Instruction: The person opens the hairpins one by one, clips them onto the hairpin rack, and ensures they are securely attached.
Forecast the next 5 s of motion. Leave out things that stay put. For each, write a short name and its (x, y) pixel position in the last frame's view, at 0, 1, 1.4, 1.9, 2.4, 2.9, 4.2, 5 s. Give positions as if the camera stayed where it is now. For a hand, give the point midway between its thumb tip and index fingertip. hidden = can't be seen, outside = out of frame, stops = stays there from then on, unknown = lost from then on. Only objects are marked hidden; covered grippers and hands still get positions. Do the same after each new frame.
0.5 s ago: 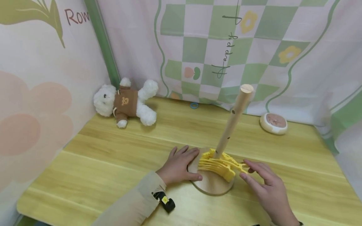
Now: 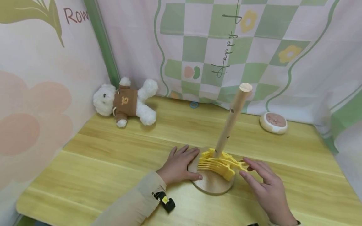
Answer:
right hand: (250, 166) (240, 165) (240, 164) (241, 164) (240, 166) (241, 164) (233, 175) (231, 173)

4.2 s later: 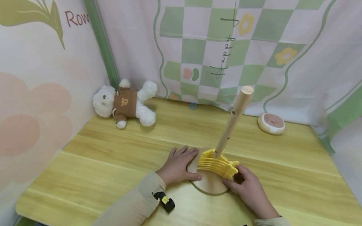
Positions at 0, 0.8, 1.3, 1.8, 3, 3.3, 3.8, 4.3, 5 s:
right hand: (232, 175) (230, 173) (231, 172) (232, 173) (234, 171) (234, 172) (235, 168) (234, 167) (234, 164)

